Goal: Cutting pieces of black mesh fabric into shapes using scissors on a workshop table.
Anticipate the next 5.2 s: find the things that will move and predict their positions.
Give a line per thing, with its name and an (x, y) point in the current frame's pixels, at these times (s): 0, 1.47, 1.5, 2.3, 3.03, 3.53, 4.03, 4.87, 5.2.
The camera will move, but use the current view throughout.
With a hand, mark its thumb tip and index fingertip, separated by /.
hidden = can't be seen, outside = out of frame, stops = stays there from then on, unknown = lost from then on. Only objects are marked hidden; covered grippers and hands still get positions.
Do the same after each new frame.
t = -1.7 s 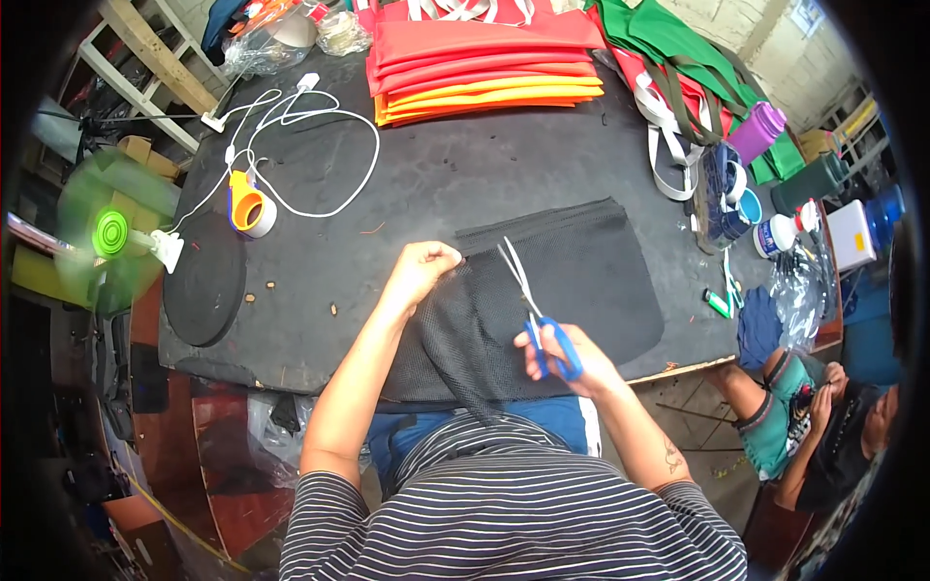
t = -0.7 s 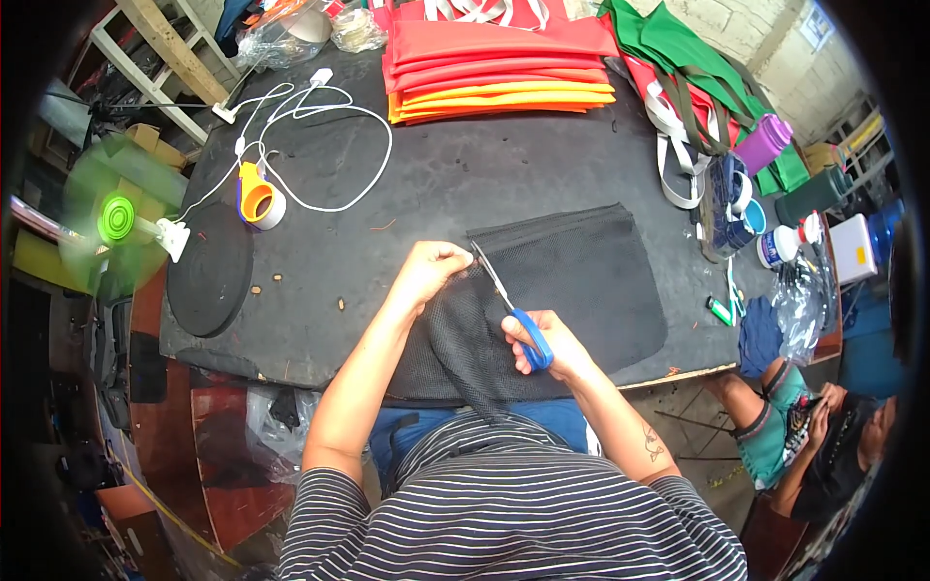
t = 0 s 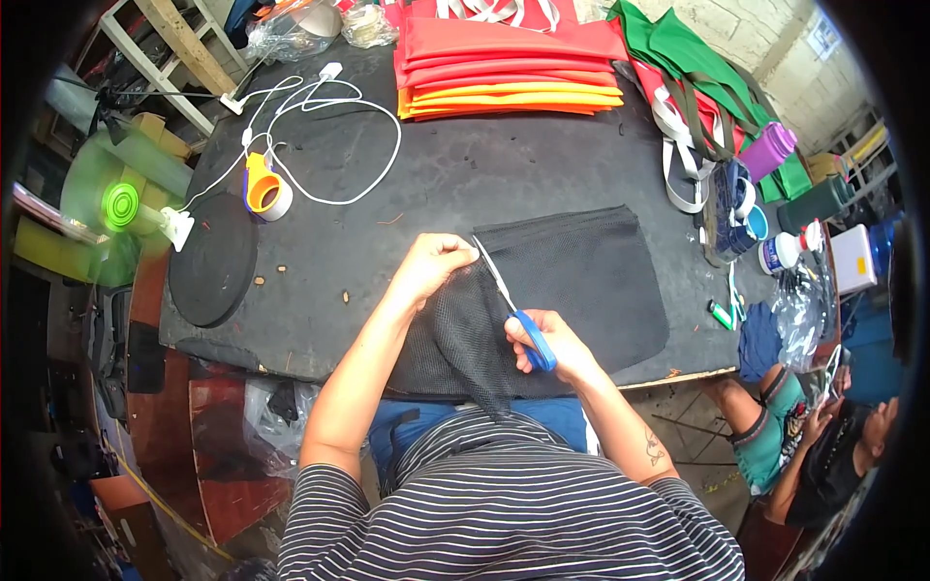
blue-handled scissors: (516, 311) (802, 30) (806, 24) (722, 92) (692, 256) stops
long black mesh fabric: (465, 331) (480, 272) (475, 275) (513, 248) (513, 313) (530, 313) (399, 344) (158, 499) hidden
left hand: (476, 254)/(476, 262) (307, 308)/(305, 297) (300, 314)/(301, 307) (484, 182)/(503, 174) (459, 278)/(464, 271) (493, 292)/(501, 271) (243, 355)/(234, 352) unknown
right hand: (506, 321)/(511, 338) (767, 65)/(743, 21) (788, 74)/(763, 25) (690, 110)/(693, 97) (687, 269)/(705, 264) (627, 249)/(636, 255) unknown

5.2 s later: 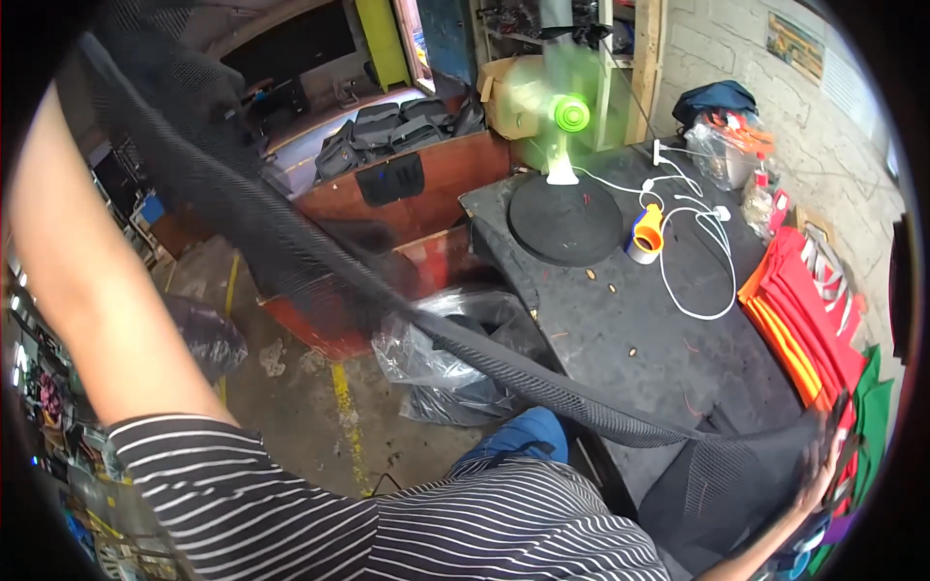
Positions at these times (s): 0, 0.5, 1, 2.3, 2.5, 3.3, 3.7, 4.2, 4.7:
long black mesh fabric: (421, 320) (687, 510) (762, 529) (706, 472) (714, 465) (656, 450) (660, 444) (649, 443) (662, 454)

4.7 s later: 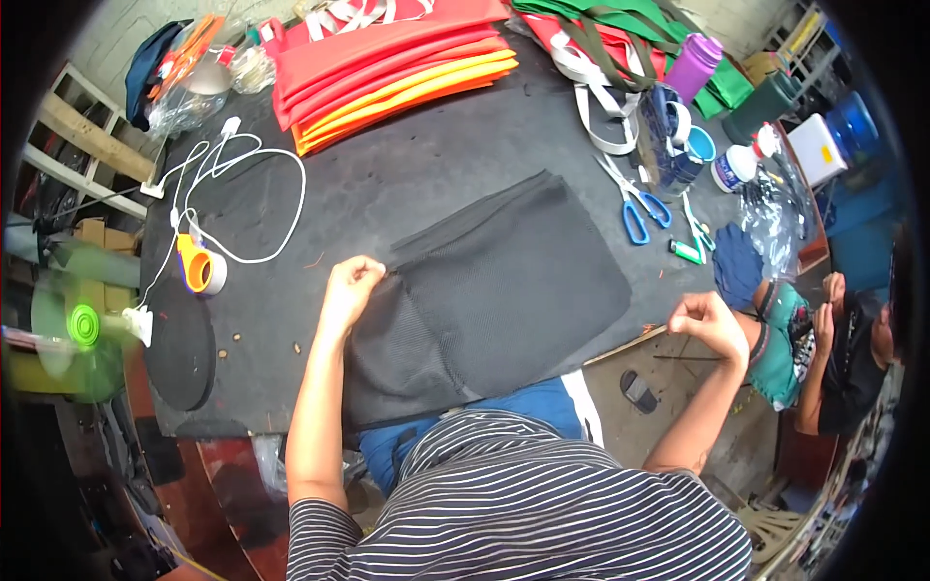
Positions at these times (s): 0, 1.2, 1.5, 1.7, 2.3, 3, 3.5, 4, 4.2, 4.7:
blue-handled scissors: (632, 196) (648, 209) (541, 273) (462, 330) (440, 319) (436, 324) (427, 333) (428, 346) (440, 288) outside
long black mesh fabric: (436, 327) (423, 330) (413, 336) (413, 337) (410, 344) (399, 350) (392, 356) (384, 371) (379, 381) (373, 319)
left hand: (381, 270)/(382, 275) (386, 267)/(388, 268) (389, 266)/(392, 268) (388, 265)/(394, 267) (391, 266)/(400, 268) (383, 271)/(389, 275) (372, 285)/(377, 285) (356, 293)/(364, 296) (359, 300)/(363, 301) (328, 371)/(346, 352)
right hand: (668, 329)/(678, 325) (655, 223)/(658, 219) (550, 304)/(541, 305) (471, 357)/(472, 361) (452, 330)/(459, 353) (444, 348)/(455, 353) (443, 373)/(455, 359) (438, 373)/(456, 366) (423, 340)/(442, 313) outside

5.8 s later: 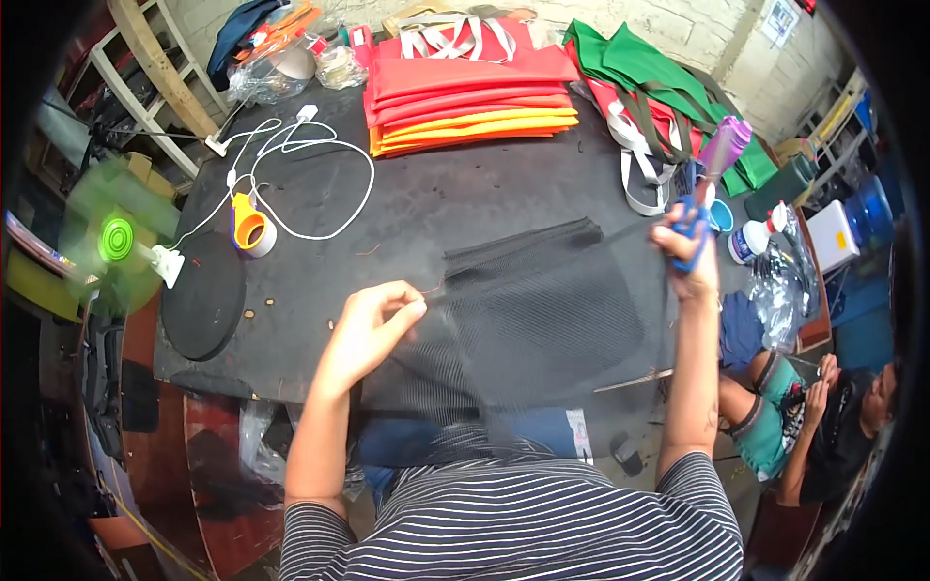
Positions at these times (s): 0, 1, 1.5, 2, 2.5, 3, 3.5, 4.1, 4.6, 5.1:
blue-handled scissors: (699, 211) (511, 326) (496, 318) (494, 324) (491, 325) (513, 292) (724, 124) (842, 175) (676, 197) (659, 247)
long black mesh fabric: (487, 349) (453, 349) (446, 353) (441, 355) (438, 356) (432, 356) (518, 309) (629, 345) (500, 343) (481, 348)
left hand: (421, 306)/(420, 314) (445, 271)/(450, 277) (447, 273)/(453, 277) (444, 273)/(448, 277) (444, 272)/(448, 277) (438, 273)/(441, 273) (451, 342)/(461, 347) (550, 402)/(554, 352) (435, 312)/(434, 313) (432, 297)/(428, 300)
right hand: (658, 235)/(674, 215) (513, 337)/(520, 358) (492, 331)/(502, 350) (488, 345)/(497, 358) (484, 343)/(497, 358) (505, 313)/(511, 322) (701, 135)/(690, 112) (826, 185)/(813, 154) (652, 211)/(664, 208) (601, 325)/(612, 296)

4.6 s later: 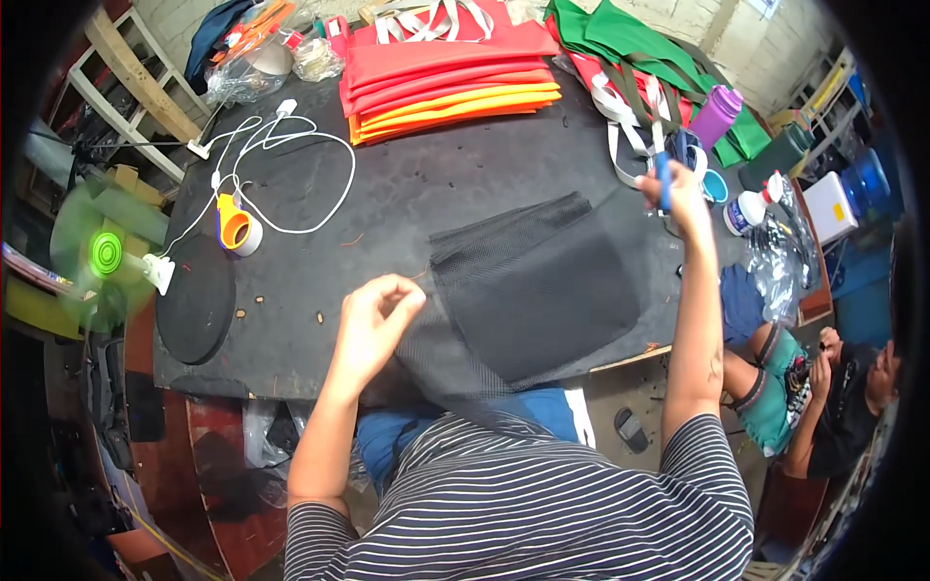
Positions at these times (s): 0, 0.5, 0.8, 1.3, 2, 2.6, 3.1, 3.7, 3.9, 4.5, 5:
blue-handled scissors: (661, 167) (646, 219) (646, 219) (646, 219) (646, 219) (646, 219) (646, 219) (646, 219) (643, 223) (652, 233) (496, 312)
long black mesh fabric: (487, 327) (469, 332) (472, 334) (463, 343) (469, 299) (449, 311) (479, 319) (488, 304) (477, 312) (467, 316) (447, 327)
left hand: (417, 299)/(417, 300) (416, 284)/(412, 288) (424, 283)/(421, 279) (446, 306)/(445, 302) (409, 262)/(411, 267) (409, 264)/(408, 266) (388, 359)/(389, 346) (434, 266)/(434, 270) (431, 267)/(431, 271) (432, 267)/(434, 268) (433, 258)/(436, 265)
right hand: (638, 183)/(650, 180) (592, 302)/(602, 272) (573, 337)/(575, 327) (498, 309)/(477, 277) (542, 216)/(535, 220) (472, 260)/(429, 244) (633, 247)/(636, 228) (586, 212)/(588, 188) (643, 225)/(656, 210) (651, 251)/(648, 245) (507, 324)/(504, 351)

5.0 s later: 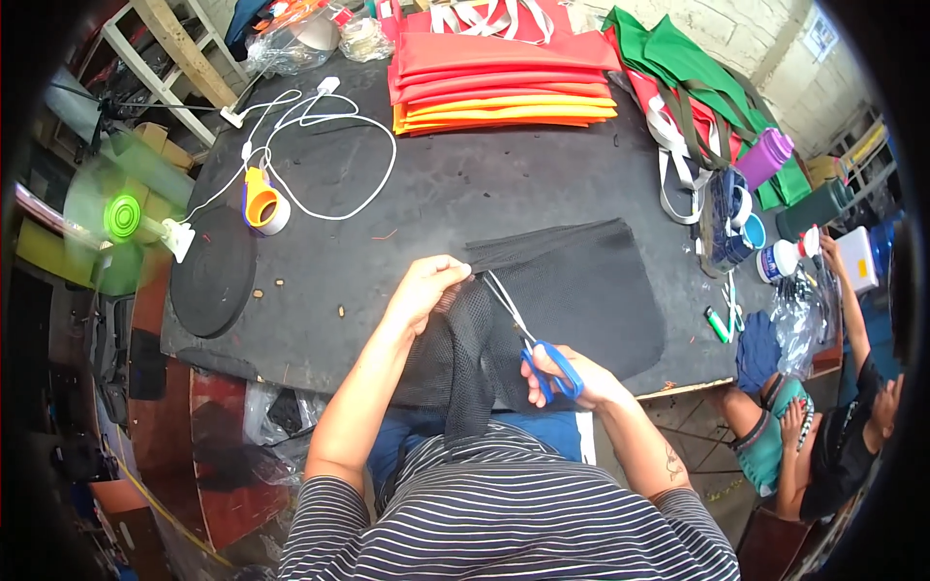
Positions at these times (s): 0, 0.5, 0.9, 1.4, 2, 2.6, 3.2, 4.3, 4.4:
blue-handled scissors: (530, 343) (529, 343) (529, 344) (507, 326) (505, 333) (498, 334) (526, 313) (846, 202) (868, 249)
long black mesh fabric: (472, 341) (470, 342) (467, 343) (462, 348) (462, 351) (458, 351) (473, 371) (547, 382) (571, 441)
left hand: (467, 268)/(469, 275) (462, 267)/(463, 274) (457, 267)/(457, 275) (456, 268)/(457, 279) (453, 266)/(454, 276) (459, 266)/(458, 277) (509, 273)/(506, 279) (320, 449)/(311, 447) (368, 516)/(348, 493)
right hand: (535, 348)/(527, 374) (539, 343)/(532, 374) (543, 342)/(528, 378) (511, 329)/(506, 357) (503, 341)/(505, 360) (495, 342)/(499, 356) (495, 325)/(502, 288) (826, 211)/(820, 181) (849, 257)/(838, 209)

